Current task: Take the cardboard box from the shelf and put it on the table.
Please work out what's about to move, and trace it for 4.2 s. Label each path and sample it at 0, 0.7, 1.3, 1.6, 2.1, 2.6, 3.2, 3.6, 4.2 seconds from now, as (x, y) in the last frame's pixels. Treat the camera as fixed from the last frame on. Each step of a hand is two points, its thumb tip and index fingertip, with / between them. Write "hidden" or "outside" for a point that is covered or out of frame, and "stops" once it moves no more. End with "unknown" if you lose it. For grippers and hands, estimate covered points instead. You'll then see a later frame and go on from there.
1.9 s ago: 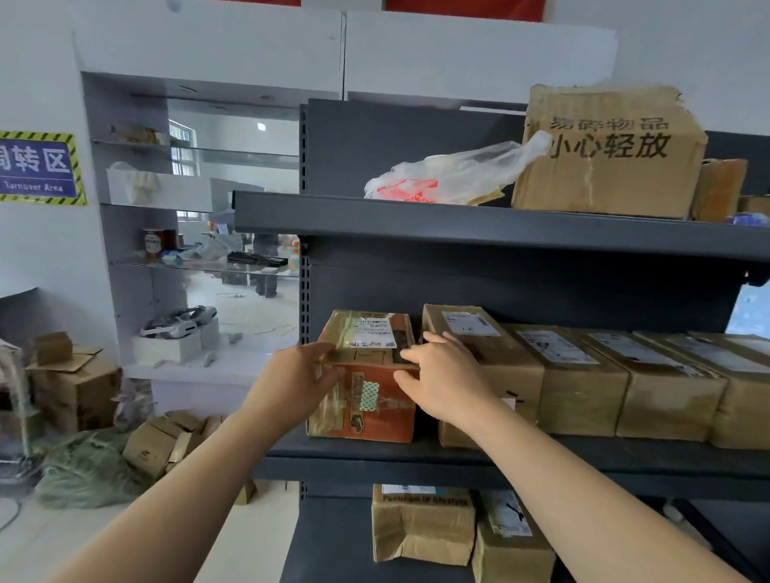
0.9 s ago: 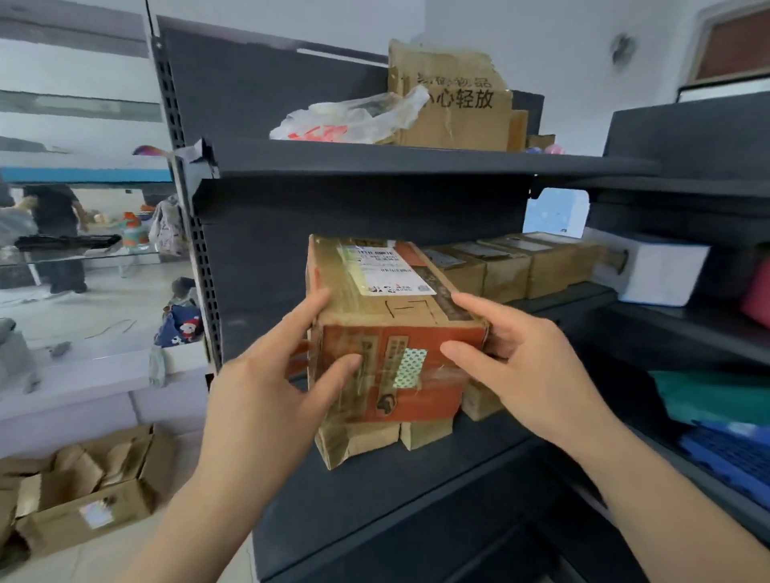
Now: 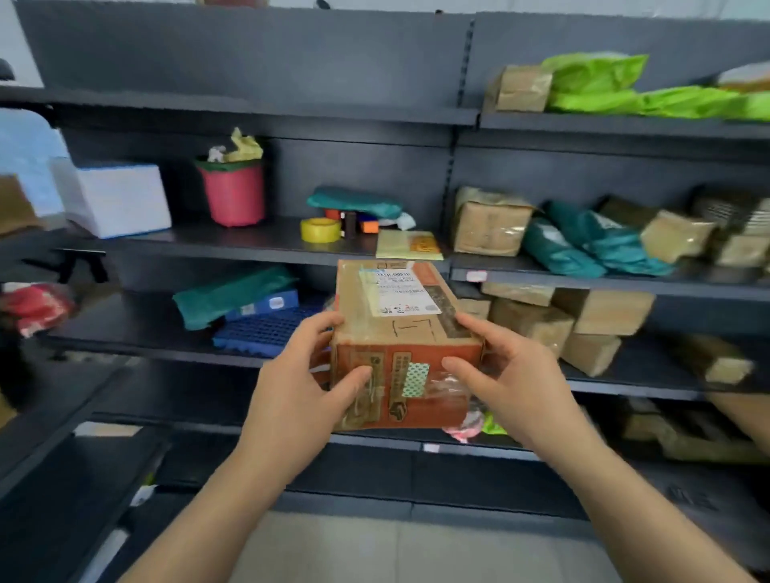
orange and brown printed cardboard box: (399, 344) (749, 356) outside outside outside outside outside outside hidden
left hand: (372, 372)/(353, 317) (721, 321)/(718, 314) outside outside outside outside outside outside/(759, 342) (551, 369)/(525, 360)
right hand: (444, 360)/(452, 307) outside outside outside outside outside outside outside (580, 343)/(560, 327)

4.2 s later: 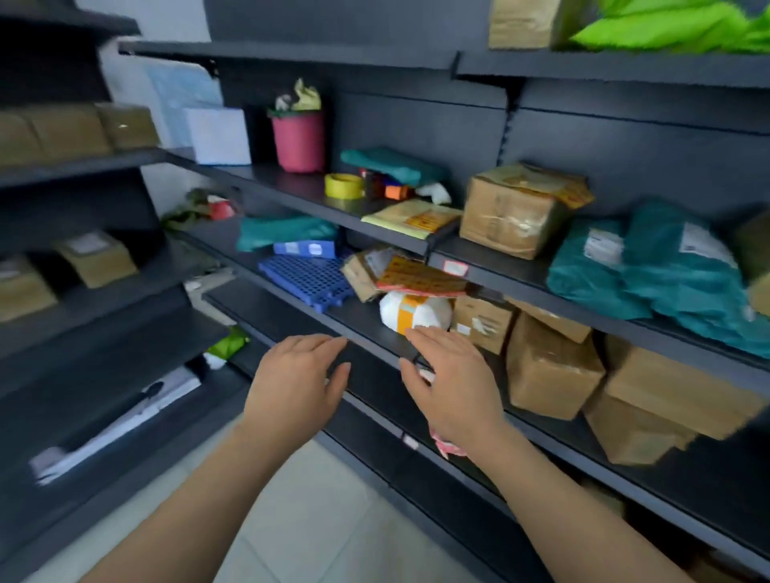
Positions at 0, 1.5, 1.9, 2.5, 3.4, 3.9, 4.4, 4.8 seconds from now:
long cardboard box with barcode and number sticker: hidden outside outside outside outside (44, 250) (406, 401) outside
left hand: (343, 369)/(339, 352) outside outside outside outside (90, 277)/(109, 225) (438, 427)/(473, 359) outside
right hand: (406, 359)/(409, 335) outside outside outside outside (114, 276)/(182, 225) (467, 455)/(583, 430) outside

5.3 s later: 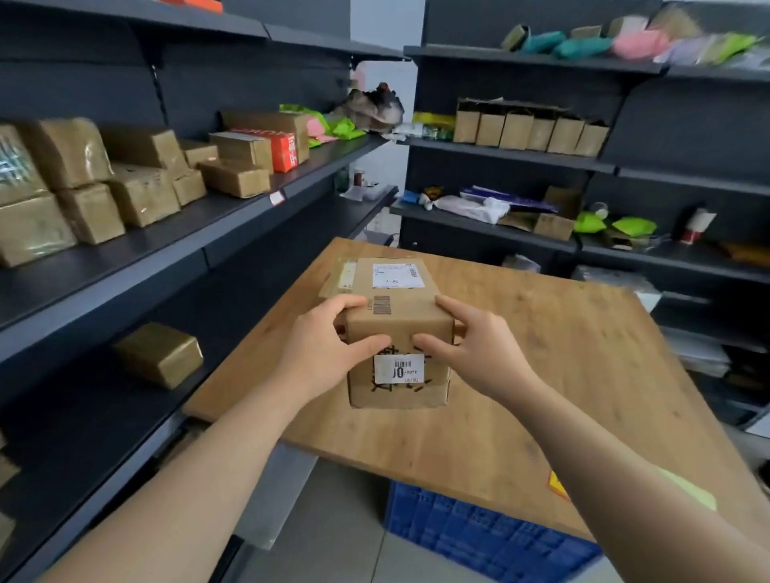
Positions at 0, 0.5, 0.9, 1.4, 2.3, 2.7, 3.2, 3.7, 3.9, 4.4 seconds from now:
long cardboard box with barcode and number sticker: (398, 331) (416, 296) (412, 292) stops
left hand: (389, 338)/(371, 295) (409, 294)/(398, 270) (398, 300)/(394, 277) (397, 296)/(391, 284) (225, 346)/(199, 328) unknown
right hand: (417, 335)/(440, 288) (426, 291)/(443, 267) (415, 302)/(428, 283) (409, 305)/(423, 291) (257, 329)/(243, 302) outside unknown

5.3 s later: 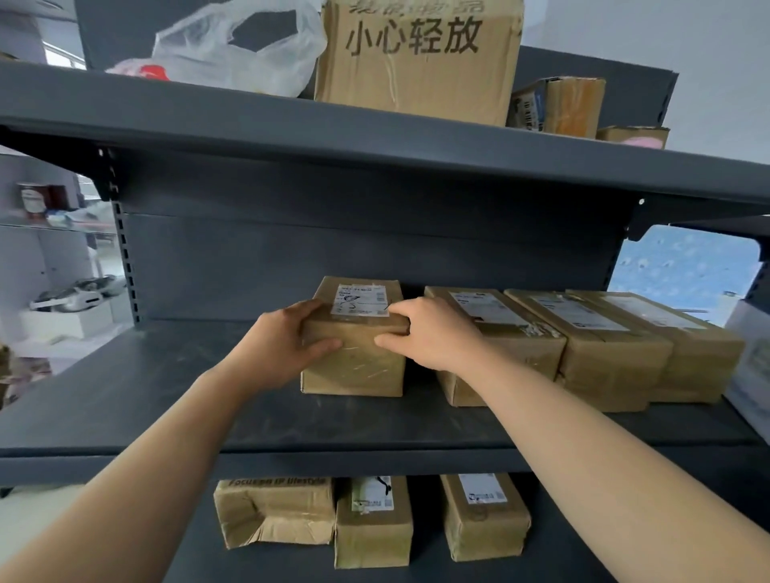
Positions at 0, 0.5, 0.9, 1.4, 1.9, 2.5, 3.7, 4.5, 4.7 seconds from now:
small cardboard box with scribbled label: (355, 335) (337, 358) (287, 476) hidden hidden hidden hidden hidden hidden
left hand: (340, 342)/(328, 299) (315, 367)/(309, 306) (224, 550)/(246, 371) unknown
right hand: (374, 335)/(384, 312) (351, 365)/(379, 310) (350, 541)/(430, 389) unknown

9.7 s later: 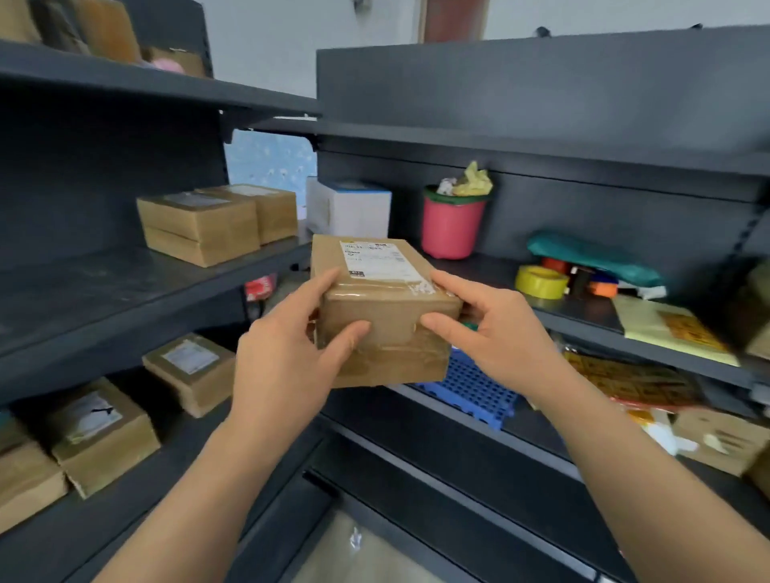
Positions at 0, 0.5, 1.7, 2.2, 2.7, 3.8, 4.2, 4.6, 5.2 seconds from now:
small taped cardboard box with white label: (380, 311) outside hidden hidden hidden hidden hidden hidden hidden
left hand: (369, 324)/(343, 263) outside unknown
right hand: (423, 318)/(425, 265) outside unknown

